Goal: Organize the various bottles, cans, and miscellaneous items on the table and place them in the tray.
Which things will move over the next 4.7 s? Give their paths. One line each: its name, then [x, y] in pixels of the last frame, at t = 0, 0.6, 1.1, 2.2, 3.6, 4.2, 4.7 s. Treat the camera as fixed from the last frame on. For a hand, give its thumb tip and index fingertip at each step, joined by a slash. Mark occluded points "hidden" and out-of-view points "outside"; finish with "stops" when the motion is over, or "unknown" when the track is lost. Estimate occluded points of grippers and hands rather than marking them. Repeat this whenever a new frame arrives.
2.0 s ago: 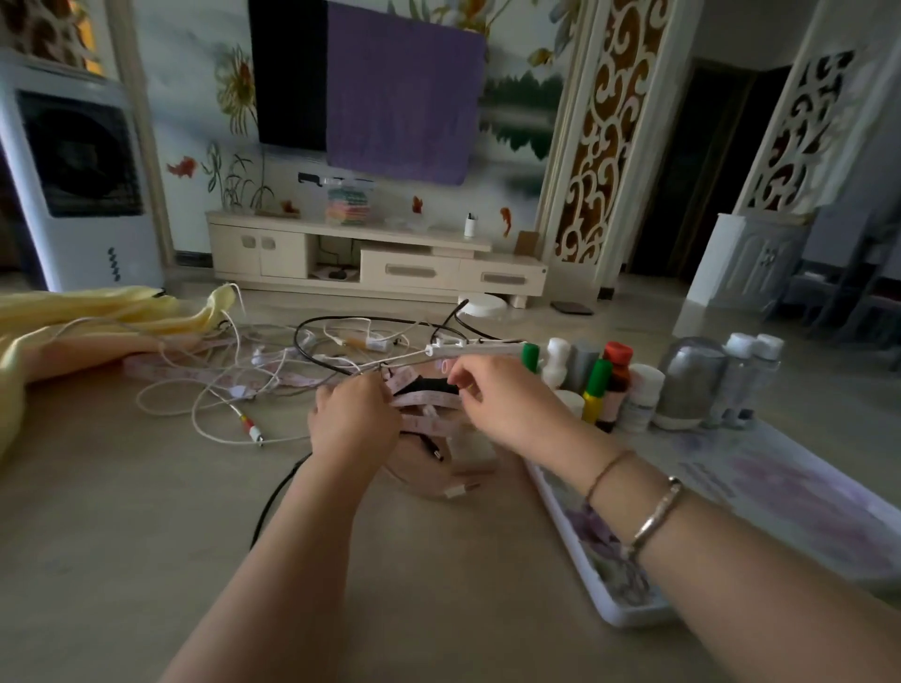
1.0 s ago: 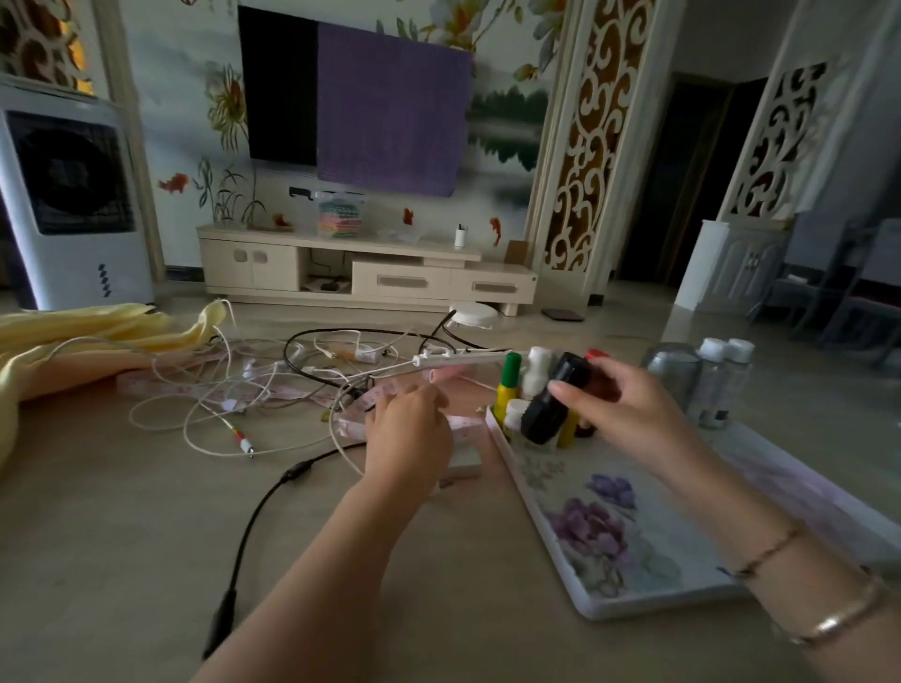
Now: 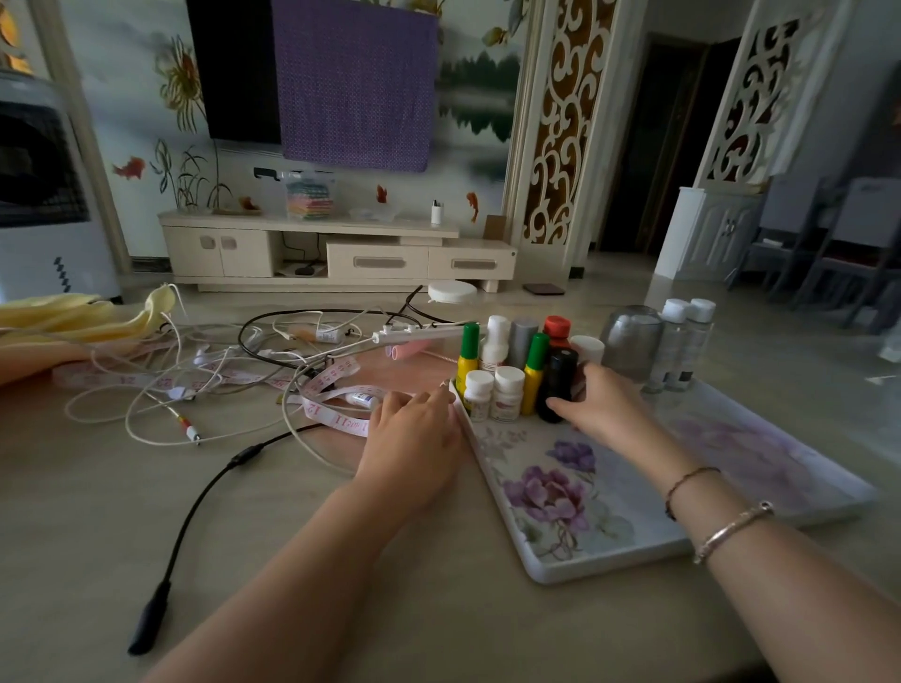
small white tube: [362, 400] [362, 400] [331, 390] [594, 383] [583, 394] hidden hidden
pink measuring tape: [329, 404] [329, 404] [356, 420] [325, 404] stops
left hand: [456, 411]/[452, 391] [420, 394]/[435, 387] [295, 400]/[317, 390] [423, 399]/[429, 391] [423, 400]/[430, 391] [277, 366]/[283, 379] [235, 373]/[257, 366]
right hand: [543, 399]/[561, 382] [537, 388]/[552, 380] [348, 392]/[363, 386] [580, 376]/[598, 371] [597, 401]/[575, 402] [373, 335]/[356, 342] [321, 332]/[321, 335]

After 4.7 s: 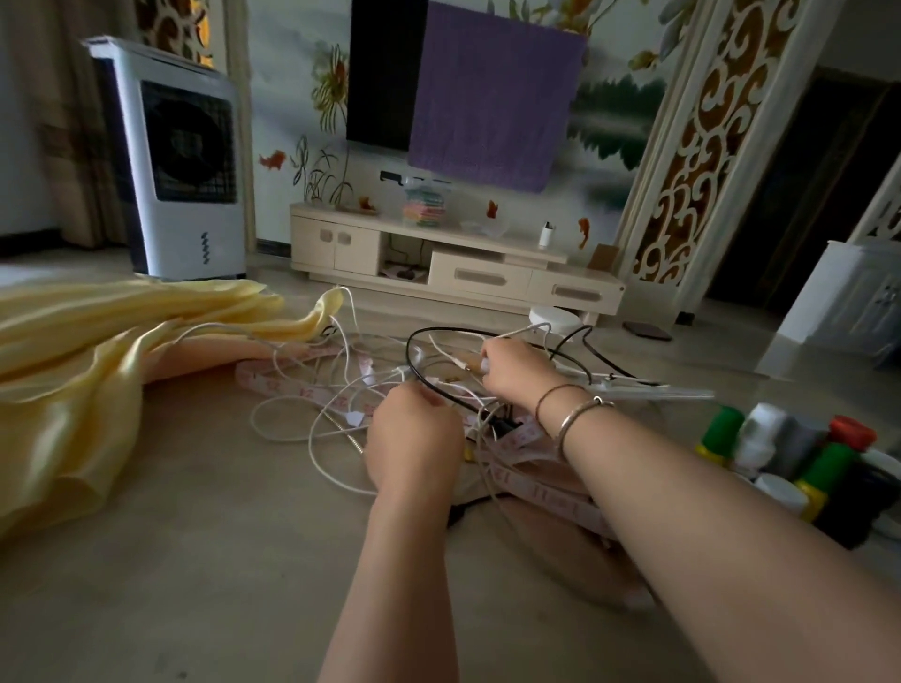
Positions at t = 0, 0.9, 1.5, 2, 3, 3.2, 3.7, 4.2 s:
small amber bottle with white cap: [477, 363] [831, 515] outside [892, 526] [893, 520] [888, 517] hidden hidden
pink measuring tape: [535, 479] [535, 479] [535, 479] [535, 479] [535, 479] [535, 479] [649, 491] [561, 490]
left hand: [422, 410]/[442, 403] [613, 468]/[618, 466] [676, 521]/[665, 501] [675, 524]/[667, 507] [677, 523]/[668, 506] [675, 521]/[666, 504] [584, 460]/[600, 449] [509, 424]/[536, 417]
right hand: [490, 366]/[487, 368] [824, 452]/[831, 438] outside [881, 525]/outside [876, 532]/[885, 525] [870, 530]/[891, 514] [791, 512]/[804, 515] [621, 421]/[609, 433]

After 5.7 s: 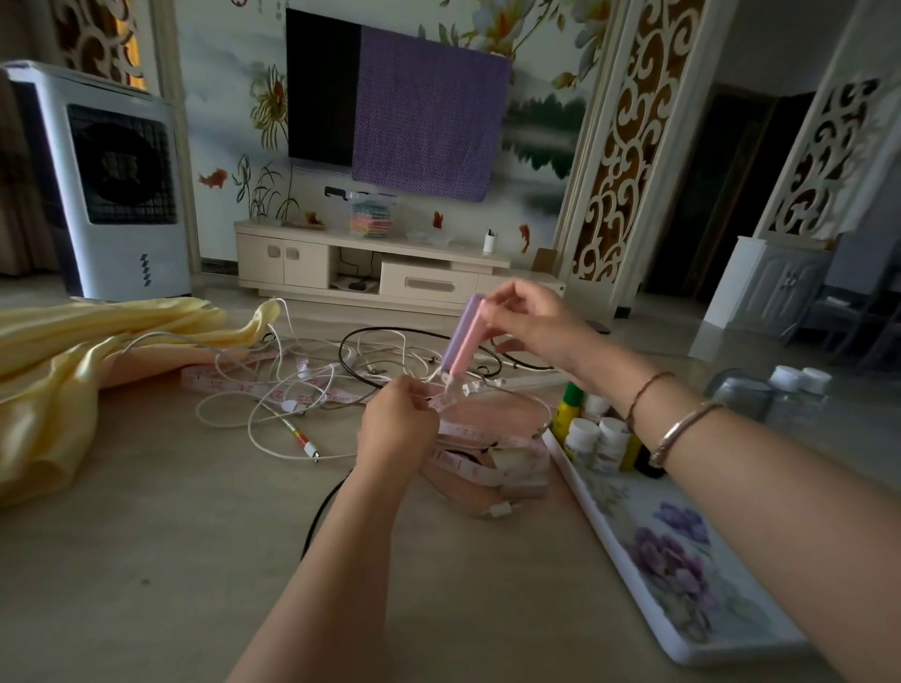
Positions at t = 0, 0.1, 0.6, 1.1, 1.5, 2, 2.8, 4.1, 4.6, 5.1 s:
pink and purple clips: [466, 335] [479, 326] [720, 387] [752, 454] [755, 465] [763, 466] [777, 467] stops
small translucent beige box: [521, 472] [521, 472] hidden hidden hidden hidden [512, 468] [722, 453] stops
left hand: [420, 410]/[430, 393] [421, 406]/[434, 389] [529, 429]/[539, 429] [578, 434]/[570, 406] [574, 442]/[564, 413] [527, 431]/[544, 423] [436, 431]/[436, 427] [557, 445]/[543, 431] [576, 457]/[557, 457] [586, 467]/[560, 463]
right hand: [477, 310]/[479, 308] [499, 303]/[497, 306] [726, 349]/[708, 341] [753, 451]/[751, 446] [778, 465]/[763, 457] [756, 439]/[754, 452] [488, 479]/[492, 429] [746, 459]/[719, 447] [749, 453]/[745, 449] [751, 468]/[737, 464]

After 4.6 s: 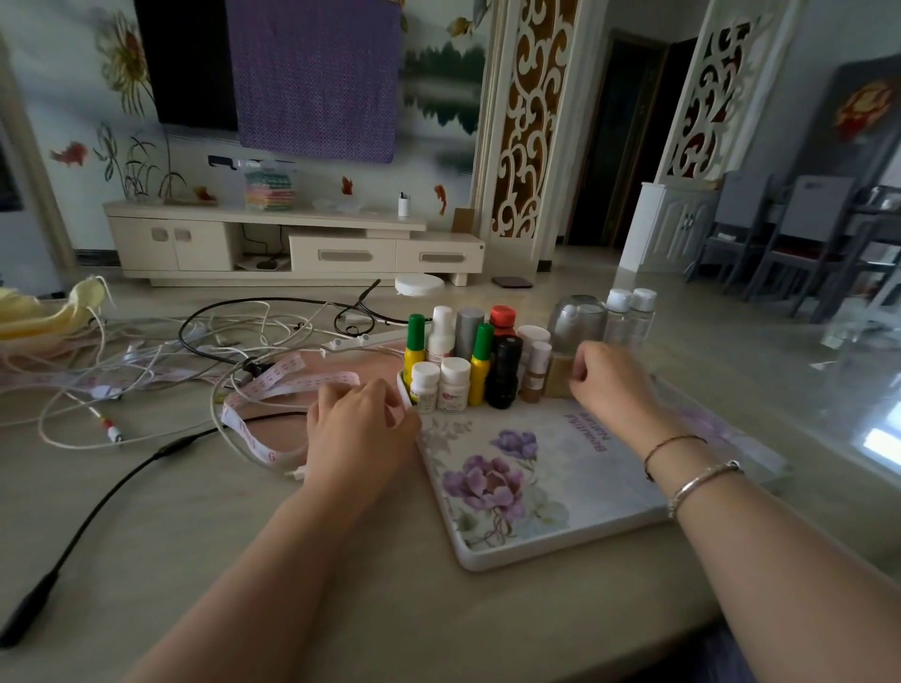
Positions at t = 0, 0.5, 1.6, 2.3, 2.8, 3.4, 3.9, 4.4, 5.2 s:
pink measuring tape: [265, 394] [265, 394] [265, 394] [147, 409] [101, 424] [84, 365] [13, 417] [20, 402] [51, 302]
left hand: [409, 399]/[395, 402] [420, 407]/[404, 408] [317, 400]/[320, 405] [160, 455]/[177, 371] [153, 446]/[161, 473] [25, 356]/outside outside outside [71, 411]/[145, 306]
right hand: [580, 372]/[578, 369] [584, 386]/[575, 384] [441, 421]/[435, 429] [119, 424]/[174, 439] [123, 336]/[115, 353] [198, 423]/[180, 376] [62, 455]/[114, 440] [162, 382]/[194, 379] [30, 210]/[7, 166]

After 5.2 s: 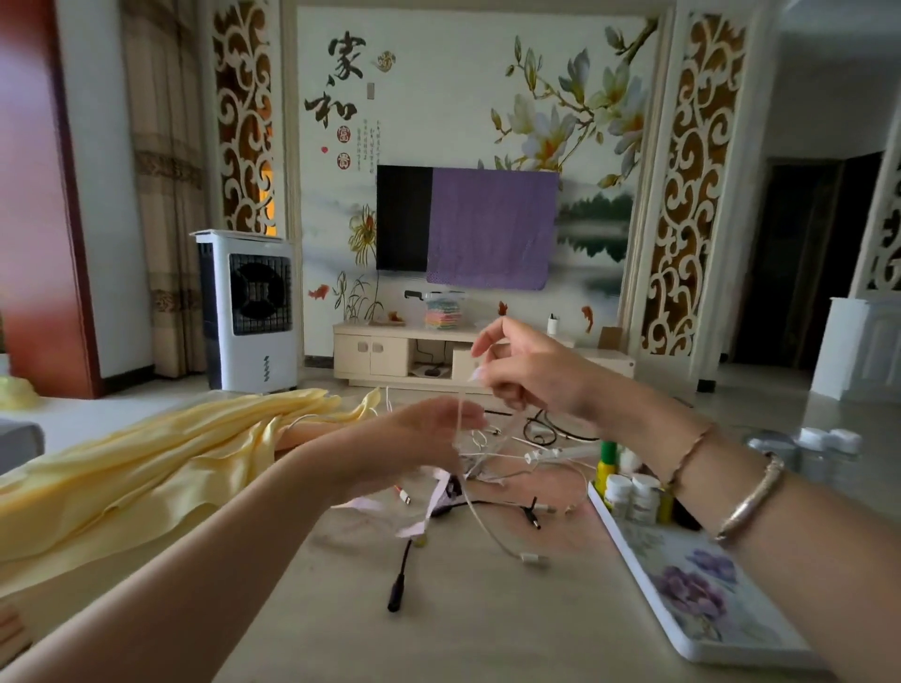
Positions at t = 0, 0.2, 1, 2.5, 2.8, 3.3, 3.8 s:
pink measuring tape: [463, 415] [489, 373] [485, 391] [361, 416] [331, 444] [370, 514] [324, 507]
left hand: [466, 472]/[488, 419] [542, 435]/[544, 429] [509, 286]/[526, 324] [341, 424]/[338, 439] [295, 431]/[286, 444] [350, 498]/[366, 442] [338, 439]/[320, 457]
right hand: [478, 377]/[470, 358] [495, 329]/[485, 304] [469, 471]/[471, 399] [407, 375]/[413, 371] [491, 388]/[485, 388] [402, 451]/[395, 435] [441, 457]/[438, 448]

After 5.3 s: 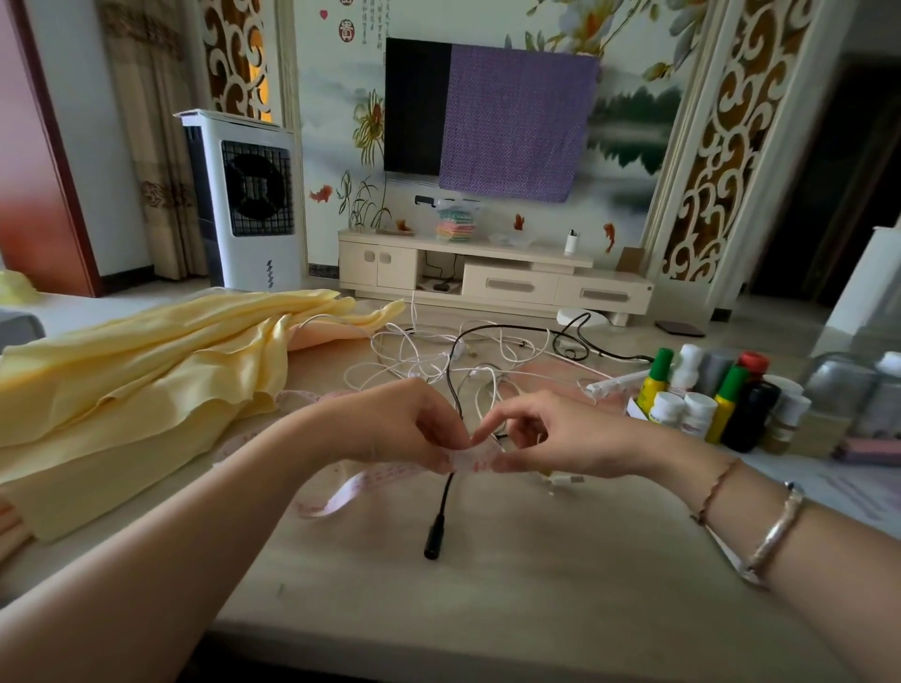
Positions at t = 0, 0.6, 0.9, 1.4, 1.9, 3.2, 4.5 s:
pink measuring tape: [465, 459] [473, 408] [459, 346] [505, 315] [477, 276] [525, 264] [592, 227]
left hand: [451, 469]/[477, 458] [469, 446]/[460, 444] [432, 336]/[428, 353] [572, 200]/[562, 230] [522, 160]/[546, 180] [525, 25]/[542, 76] [486, 181]/[508, 195]
right hand: [484, 465]/[472, 448] [529, 398]/[530, 415] [584, 385]/[610, 412] [589, 251]/[580, 264] [628, 292]/[621, 319] [572, 419]/[563, 421] [599, 175]/[585, 221]

